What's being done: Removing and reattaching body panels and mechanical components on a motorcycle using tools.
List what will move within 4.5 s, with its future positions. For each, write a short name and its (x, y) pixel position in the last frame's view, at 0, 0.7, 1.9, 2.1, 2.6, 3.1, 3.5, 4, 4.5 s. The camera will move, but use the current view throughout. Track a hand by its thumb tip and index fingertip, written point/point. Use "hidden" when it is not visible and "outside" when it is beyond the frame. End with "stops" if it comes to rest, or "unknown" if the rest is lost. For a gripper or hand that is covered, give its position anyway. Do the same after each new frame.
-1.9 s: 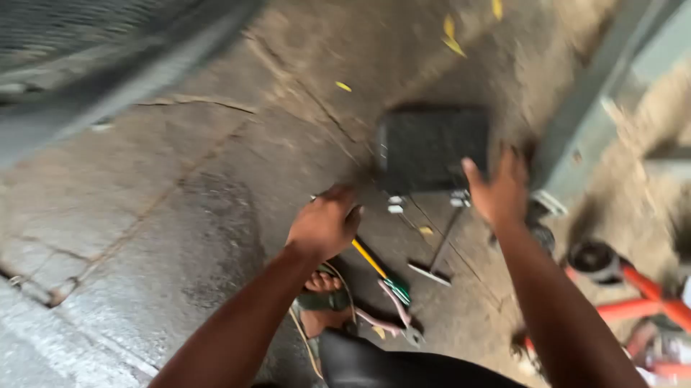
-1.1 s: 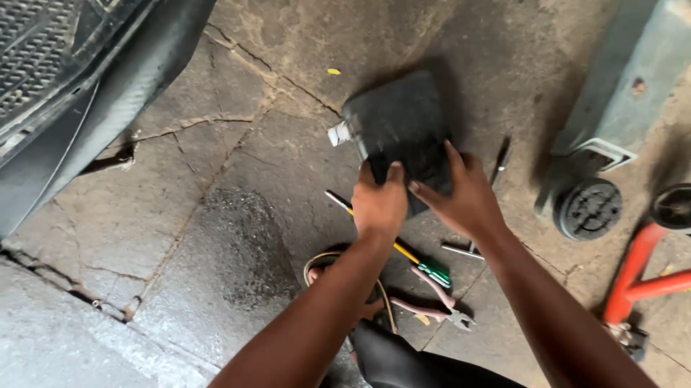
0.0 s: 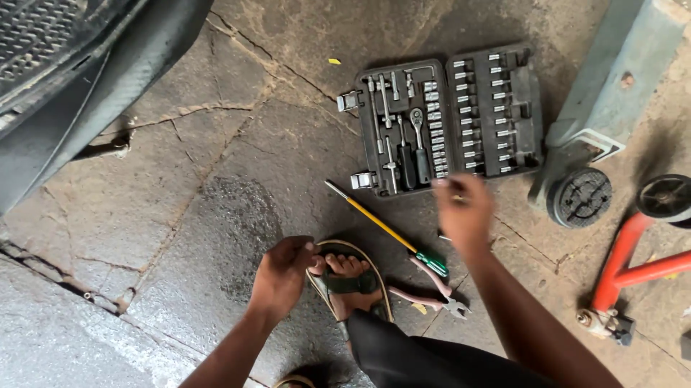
black-handled socket driver: (406, 157) (400, 150) (320, 233) (329, 238) (325, 232) (301, 212) (294, 204) (296, 200) (288, 206)
steel sliding T-bar: (391, 165) (391, 165) (391, 165) (391, 165) (397, 148) (353, 213) (348, 213) (353, 203) (337, 203)
left hand: (309, 245)/(313, 244) (351, 226)/(354, 226) (327, 221)/(338, 230) (335, 226)/(347, 234) (316, 213)/(333, 215) (278, 199)/(298, 201) (278, 196)/(290, 192) (279, 193)/(293, 187) (264, 200)/(288, 192)
right hand: (437, 183)/(446, 180) (392, 178)/(414, 162) (382, 181)/(403, 139) (381, 178)/(396, 139) (389, 148)/(396, 137) (349, 215)/(344, 210) (348, 205)/(347, 204) (351, 200)/(349, 197) (332, 207)/(334, 193)

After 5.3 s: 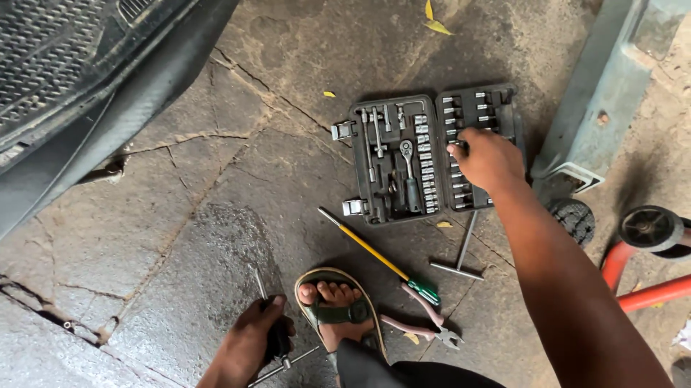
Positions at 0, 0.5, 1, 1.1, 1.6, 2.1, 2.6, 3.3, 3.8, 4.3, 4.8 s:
black-handled socket driver: (271, 316) (295, 320) (298, 310) (299, 312) (287, 303) outside hidden hidden hidden hidden hidden
small steel bit socket: (455, 143) hidden hidden hidden (312, 261) (197, 325) hidden hidden hidden hidden hidden
left hand: (279, 293)/(287, 308) (306, 304)/(312, 297) (310, 307)/(309, 295) (309, 305)/(307, 296) (295, 307)/(296, 286) outside/(170, 346) unknown
right hand: (450, 148)/(463, 138) (438, 135)/(455, 133) (445, 131)/(453, 134) (419, 144)/(421, 147) (312, 249)/(315, 253) (191, 309)/(208, 313) outside unknown

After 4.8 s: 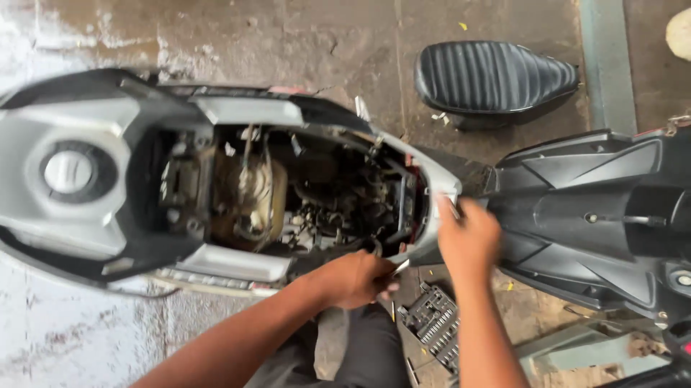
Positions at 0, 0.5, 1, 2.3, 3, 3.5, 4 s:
black-handled socket driver: (453, 210) (386, 80) (381, 86) (383, 101) (388, 94) (394, 88) (401, 107)
steel sliding T-bar: (383, 137) (374, 25) (378, 39) hidden (402, 55) (401, 59) (401, 63)
small steel bit socket: (372, 203) (383, 115) (377, 121) (378, 127) (378, 126) (387, 124) (396, 122)
left hand: (384, 285)/(394, 281) (387, 103)/(383, 102) (378, 107)/(377, 106) (383, 108)/(378, 108) (389, 99)/(382, 98) (373, 135)/(371, 119) (375, 154)/(376, 141)
right hand: (439, 197)/(455, 218) (363, 25)/(385, 23) (377, 42)/(387, 45) (379, 55)/(393, 70) (390, 44)/(397, 66) (381, 44)/(391, 57) (398, 63)/(403, 72)

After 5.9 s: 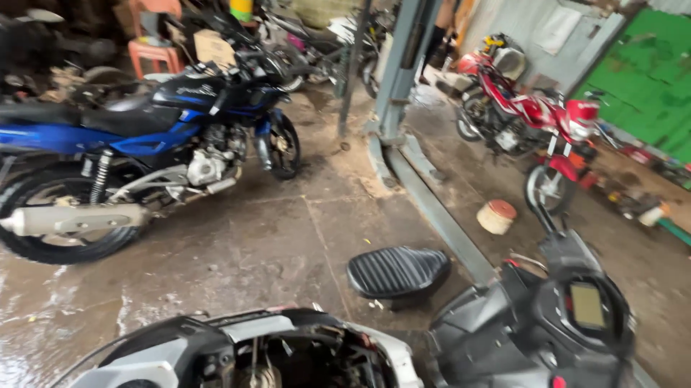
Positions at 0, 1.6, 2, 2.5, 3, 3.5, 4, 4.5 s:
black-handled socket driver: hidden outside outside (456, 378) outside outside outside outside
steel sliding T-bar: hidden outside outside (451, 355) (453, 370) (441, 378) (444, 379) outside

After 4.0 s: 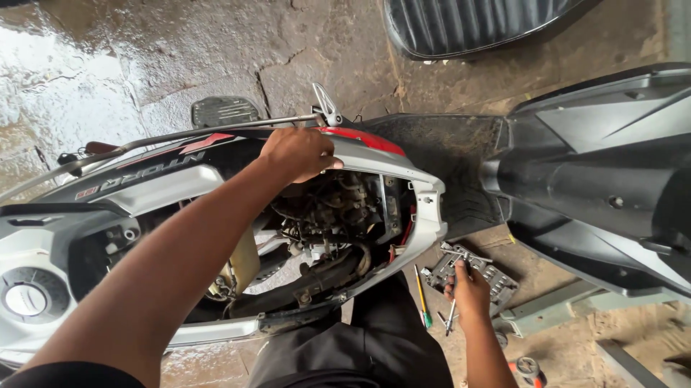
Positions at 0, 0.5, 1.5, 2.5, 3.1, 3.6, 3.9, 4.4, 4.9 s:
black-handled socket driver: (457, 293) (449, 305) (448, 325) (454, 321) (455, 317) (440, 305) (390, 317) (344, 371) (351, 346)
steel sliding T-bar: (465, 254) (459, 276) (443, 293) (447, 297) (447, 298) (435, 294) (390, 312) outside (350, 387)
small steel bit socket: (448, 328) (436, 336) (444, 367) (452, 367) (456, 369) (406, 355) (376, 346) (328, 332) (349, 313)
left hand: (340, 166)/(326, 158) (334, 165)/(326, 159) (331, 166)/(330, 161) (341, 167)/(325, 163) (330, 168)/(321, 168) (342, 235)/(350, 228) (340, 343)/(342, 321) (342, 352)/(339, 353) (355, 320)/(357, 327)
right hand: (459, 263)/(453, 272) (444, 274)/(445, 289) (433, 295)/(438, 312) (436, 298)/(441, 317) (438, 300)/(443, 317) (423, 297)/(433, 306) (373, 313)/(380, 322) (372, 385)/(345, 383) (350, 365)/(362, 352)

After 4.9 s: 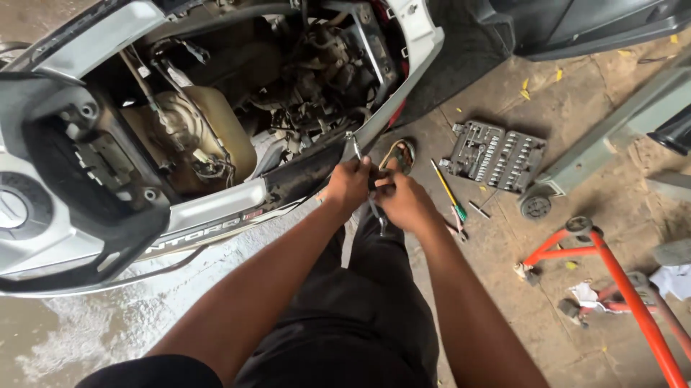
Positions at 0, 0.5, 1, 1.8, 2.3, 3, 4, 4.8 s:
black-handled socket driver: (370, 183) (369, 175) (370, 169) (369, 168) (366, 169) (366, 170) (379, 186) (392, 196)
steel sliding T-bar: (383, 226) (386, 220) (387, 217) (389, 211) (386, 215) (388, 214) (399, 220) (408, 241)
small steel bit socket: (356, 148) (354, 143) (350, 143) (350, 142) (349, 140) (350, 142) (367, 168) (374, 165)
left hand: (367, 156)/(373, 171) (365, 153)/(374, 170) (364, 149)/(371, 158) (359, 148)/(368, 157) (355, 147)/(365, 155) (361, 148)/(363, 159) (347, 155)/(350, 148) (353, 152)/(352, 152)
right hand: (374, 194)/(383, 182) (373, 190)/(373, 165) (375, 187)/(384, 176) (373, 181)/(381, 169) (368, 193)/(370, 177) (368, 196)/(375, 187) (363, 203)/(382, 185) (374, 205)/(396, 204)

